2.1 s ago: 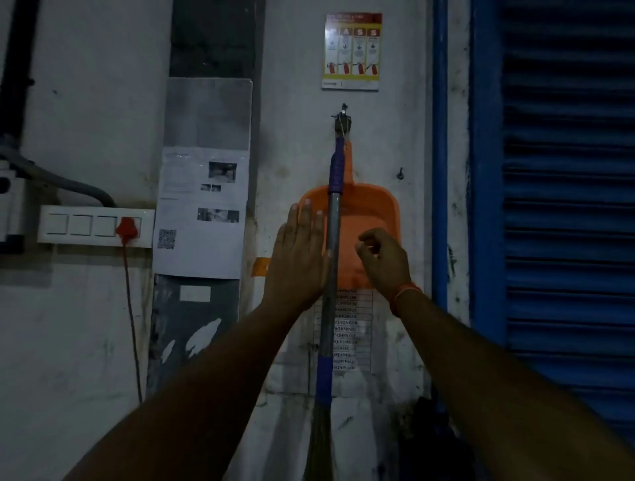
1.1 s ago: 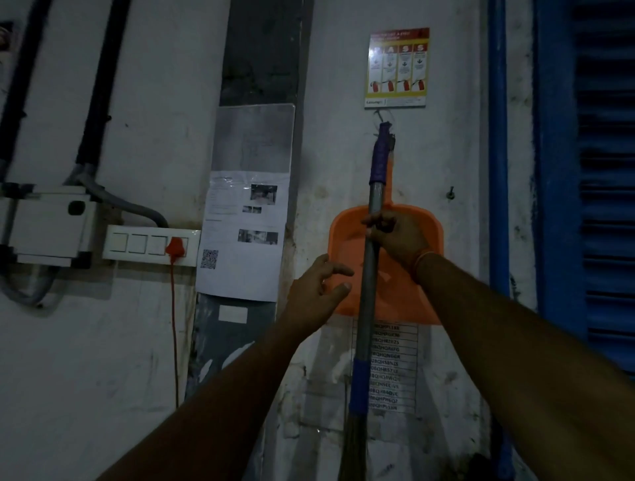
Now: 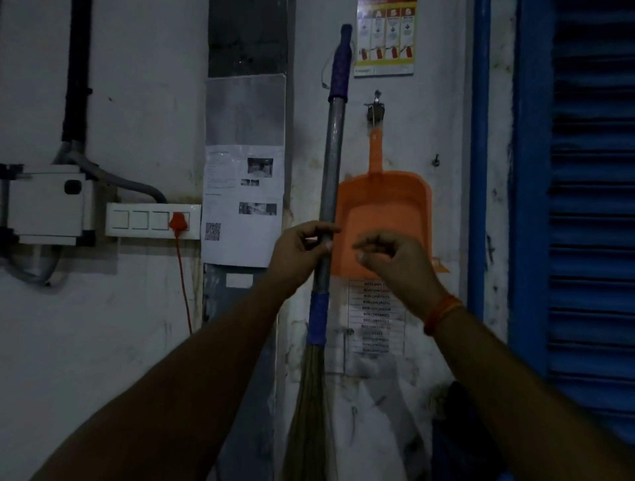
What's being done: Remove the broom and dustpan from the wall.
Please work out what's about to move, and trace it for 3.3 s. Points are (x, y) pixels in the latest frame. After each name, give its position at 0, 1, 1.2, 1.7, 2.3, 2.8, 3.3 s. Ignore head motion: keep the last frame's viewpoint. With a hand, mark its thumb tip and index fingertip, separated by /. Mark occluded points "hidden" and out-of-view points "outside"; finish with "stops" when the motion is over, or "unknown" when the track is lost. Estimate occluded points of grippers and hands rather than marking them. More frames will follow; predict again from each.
grass broom with purple grip: (320, 283) (382, 329) (440, 354) outside outside (481, 477) (463, 328)
left hand: (329, 243)/(337, 230) (352, 429)/(362, 416) outside outside (405, 419)/(403, 382) (397, 323)/(408, 312) (359, 245)/(372, 243)
right hand: (360, 254)/(356, 246) (383, 314)/(376, 304) (445, 365)/(438, 352) outside (494, 450)/(508, 441) (449, 407)/(451, 389) (435, 248)/(429, 234)

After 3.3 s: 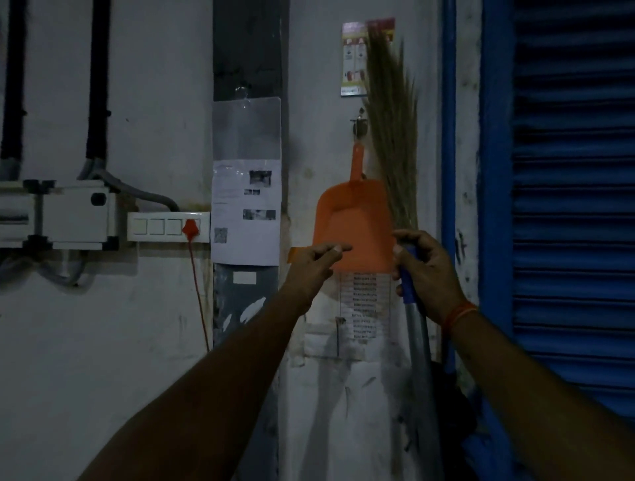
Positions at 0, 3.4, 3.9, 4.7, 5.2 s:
grass broom with purple grip: (413, 307) (388, 301) (398, 322) (407, 336) (400, 335)
orange plastic dustpan: (354, 223) hidden hidden (347, 251) (333, 239)
right hand: (398, 248)/(393, 237) (371, 259)/(377, 245) (382, 279)/(387, 264) (401, 280)/(396, 270) (395, 273)/(390, 265)

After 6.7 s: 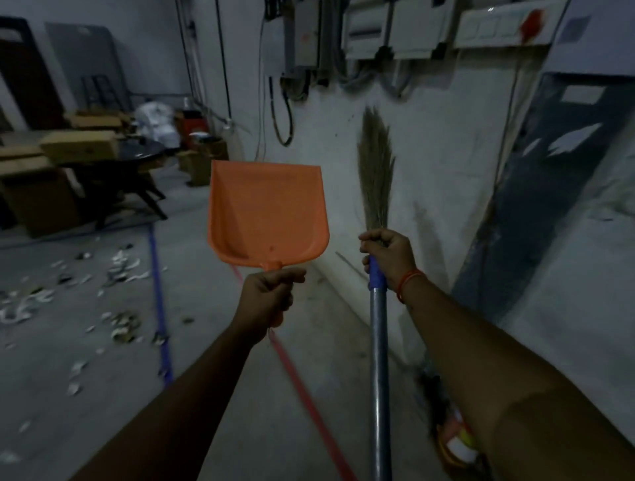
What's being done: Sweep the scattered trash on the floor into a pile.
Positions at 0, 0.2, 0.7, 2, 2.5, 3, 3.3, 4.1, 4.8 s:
grass broom with purple grip: (378, 296) (350, 314) (328, 319) (302, 363) (298, 346) (288, 322) (281, 314) (289, 279) (223, 304)
orange plastic dustpan: (268, 215) (239, 240) (222, 253) (207, 333) (206, 338) (201, 327) (193, 310) (217, 265) (167, 286)
left hand: (285, 282)/(300, 276) (257, 304)/(272, 297) (243, 313)/(257, 305) (231, 390)/(245, 375) (231, 393)/(244, 378) (225, 373)/(236, 361) (212, 350)/(221, 340) (230, 296)/(238, 288) (189, 313)/(195, 304)
right hand: (363, 248)/(360, 244) (332, 271)/(330, 266) (312, 294)/(310, 274) (306, 399)/(298, 382) (311, 397)/(305, 379) (312, 377)/(303, 370) (296, 347)/(290, 346) (303, 296)/(299, 296) (254, 318)/(247, 319)

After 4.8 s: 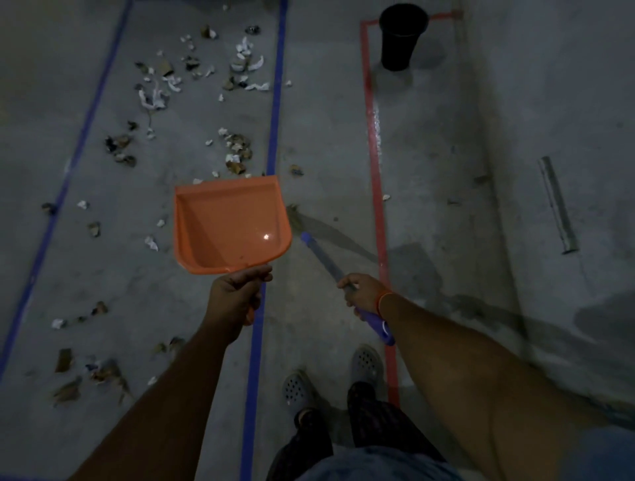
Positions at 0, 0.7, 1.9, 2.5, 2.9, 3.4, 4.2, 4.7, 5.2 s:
grass broom with purple grip: (317, 252) (382, 255) (229, 278) (323, 220) (317, 210) (257, 181) (268, 181) (175, 230) (135, 308)
orange plastic dustpan: (231, 225) (203, 246) (115, 291) (150, 237) (161, 195) (152, 182) (138, 179) (62, 275) outside
left hand: (255, 284)/(267, 271) (223, 310)/(236, 298) (148, 351)/(159, 339) (174, 296)/(186, 287) (182, 253)/(193, 244) (174, 234)/(185, 224) (164, 231)/(173, 219) (104, 326)/(111, 311) (41, 461)/(48, 442)
right hand: (354, 298)/(343, 292) (377, 287)/(376, 282) (264, 319)/(254, 315) (321, 267)/(319, 261) (320, 246)/(317, 240) (290, 225)/(282, 221) (285, 220)/(281, 215) (224, 271)/(213, 267) (197, 356)/(183, 349)

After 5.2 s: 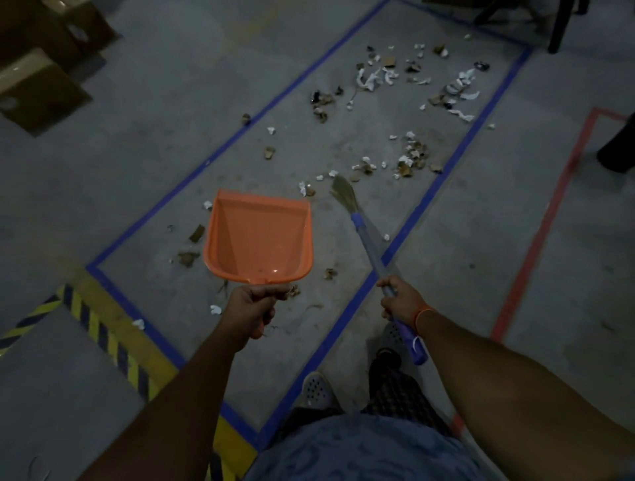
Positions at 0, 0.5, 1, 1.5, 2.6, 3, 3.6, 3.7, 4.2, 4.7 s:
grass broom with purple grip: (363, 234) (402, 277) (430, 212) (477, 203) (322, 267) (281, 339) (366, 338) (377, 326) (382, 365) (397, 350)
orange plastic dustpan: (260, 238) (285, 244) (365, 181) (427, 139) (218, 288) (180, 387) (243, 442) (256, 440) (279, 445) (255, 464)
crumpled brown cardboard clump: hidden hidden hidden hidden (281, 294) (281, 294) (300, 296) (298, 284) (293, 249) (293, 249)
left hand: (270, 300)/(284, 290) (292, 306)/(306, 298) (363, 238)/(379, 231) (419, 194)/(435, 189) (252, 344)/(263, 331) (232, 429)/(240, 413) (300, 475)/(306, 457) (312, 473)/(319, 456) outside/(344, 467) outside
right hand: (388, 304)/(378, 289) (397, 322)/(399, 312) (443, 269)/(443, 261) (487, 248)/(485, 247) (380, 318)/(364, 291) (358, 367)/(332, 347) (414, 365)/(394, 351) (425, 361)/(405, 344) (466, 398)/(434, 382) (438, 396)/(422, 373)

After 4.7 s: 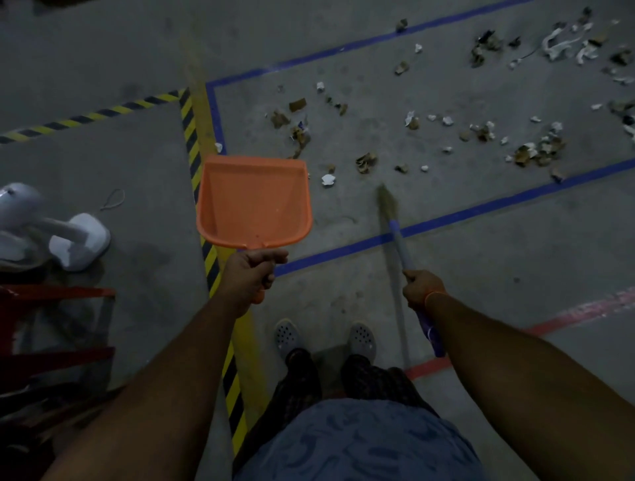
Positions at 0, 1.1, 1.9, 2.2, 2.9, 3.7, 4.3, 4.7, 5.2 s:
grass broom with purple grip: (399, 241) (279, 200) (226, 182) (239, 144) (152, 165) (123, 108) (125, 105) (180, 62) (178, 75)
orange plastic dustpan: (255, 201) (82, 218) (68, 169) (88, 162) (50, 160) outside outside (24, 11) outside
left hand: (270, 264)/(282, 257) (118, 270)/(132, 263) (100, 222)/(112, 213) (117, 215)/(127, 205) (84, 214)/(90, 201) (11, 156)/(22, 151) (17, 104)/(26, 97) (37, 60)/(48, 55) (51, 27)/(59, 20)
right hand: (406, 290)/(406, 274) (279, 244)/(286, 231) (221, 213)/(230, 206) (227, 193)/(238, 184) (168, 199)/(170, 191) (135, 159)/(137, 150) (132, 132)/(135, 130) (158, 91)/(172, 90) (165, 99)/(176, 103)

